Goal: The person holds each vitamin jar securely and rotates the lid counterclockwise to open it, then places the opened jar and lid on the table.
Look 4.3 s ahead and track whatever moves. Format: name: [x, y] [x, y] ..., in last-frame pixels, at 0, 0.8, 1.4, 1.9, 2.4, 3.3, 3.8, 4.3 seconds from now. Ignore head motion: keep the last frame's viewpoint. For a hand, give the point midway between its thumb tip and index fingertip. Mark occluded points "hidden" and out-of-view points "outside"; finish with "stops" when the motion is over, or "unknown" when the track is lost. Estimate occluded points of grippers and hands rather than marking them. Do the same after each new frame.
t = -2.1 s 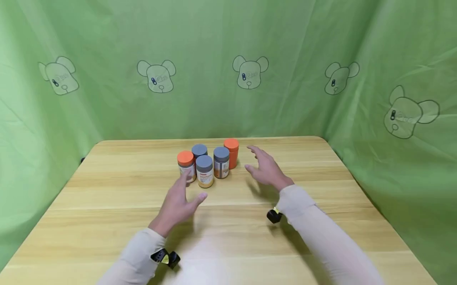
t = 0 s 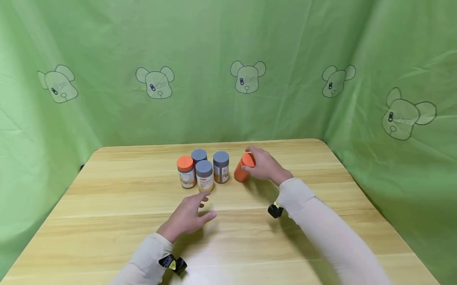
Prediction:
solid orange vitamin jar: [242, 172] [230, 199] [222, 205] [223, 206] [224, 207] [221, 208] stops
orange screw lid with white liner: [248, 160] [242, 184] [235, 191] [233, 194] [233, 196] [233, 199] [233, 201] [233, 202]
left hand: [225, 201] [235, 198] [239, 202] [239, 204] [238, 205] [237, 208] stops
right hand: [255, 159] [247, 184] [239, 191] [237, 193] [239, 195] [238, 196] [238, 199] [238, 201]

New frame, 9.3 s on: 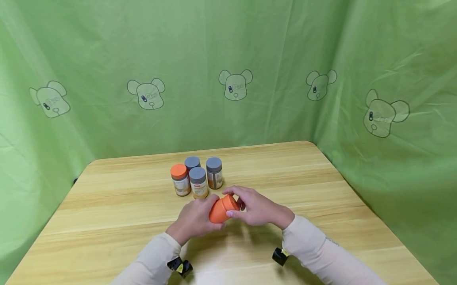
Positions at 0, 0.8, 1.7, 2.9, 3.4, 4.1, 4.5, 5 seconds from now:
solid orange vitamin jar: [218, 212] [218, 212] [219, 212] [220, 213] [219, 212] [218, 211] [212, 207] [195, 206]
orange screw lid with white liner: [230, 203] [230, 201] [232, 203] [232, 203] [232, 203] [234, 202] [243, 194] [261, 186]
right hand: [235, 202] [235, 201] [236, 202] [236, 200] [237, 201] [238, 200] [248, 193] [266, 187]

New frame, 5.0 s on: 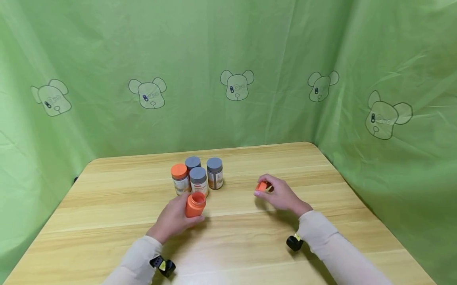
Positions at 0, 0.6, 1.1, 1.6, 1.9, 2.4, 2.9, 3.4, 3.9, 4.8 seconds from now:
solid orange vitamin jar: [195, 206] [178, 203] [170, 202] [168, 200] stops
orange screw lid with white liner: [262, 187] [270, 185] [276, 184] [278, 185] stops
left hand: [212, 206] [196, 202] [188, 200] [185, 199] [183, 199] [182, 199] [181, 196] [185, 178] [214, 192] [213, 195]
right hand: [266, 188] [283, 189] [287, 189] [290, 190] [289, 190] [290, 190] [288, 185] [257, 168] [227, 165] [223, 167]

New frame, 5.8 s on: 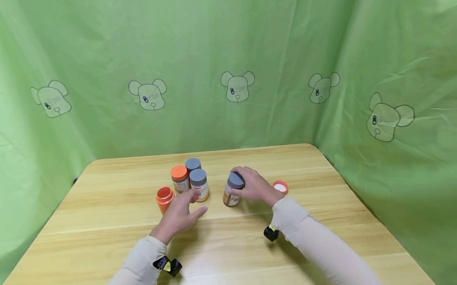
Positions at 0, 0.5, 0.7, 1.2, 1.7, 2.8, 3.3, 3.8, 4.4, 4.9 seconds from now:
labeled vitamin jar with gray lid: [233, 190] [230, 200] [226, 201] [223, 201] [223, 201] stops
left hand: [216, 200] [223, 202] [228, 204] [236, 208] [234, 208] stops
right hand: [240, 180] [239, 191] [237, 192] stops

